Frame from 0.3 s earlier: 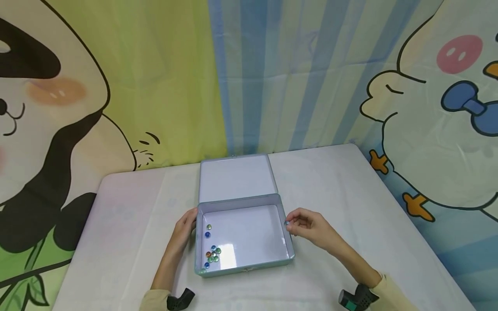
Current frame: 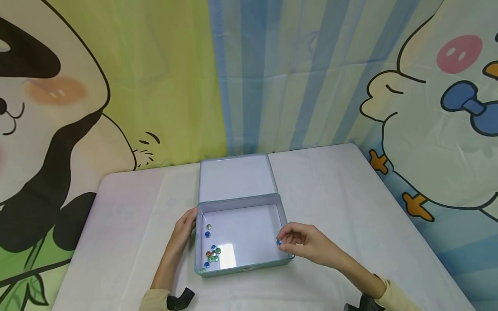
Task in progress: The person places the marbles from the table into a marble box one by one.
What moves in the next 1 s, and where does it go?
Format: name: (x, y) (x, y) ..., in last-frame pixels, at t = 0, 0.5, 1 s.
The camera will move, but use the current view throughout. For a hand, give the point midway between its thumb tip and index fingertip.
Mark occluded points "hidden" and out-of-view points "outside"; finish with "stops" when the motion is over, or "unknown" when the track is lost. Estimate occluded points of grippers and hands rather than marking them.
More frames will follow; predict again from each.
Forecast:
blue glass marble: (279, 243) (267, 242) (243, 219)
right hand: (279, 247) (266, 246) (243, 223)

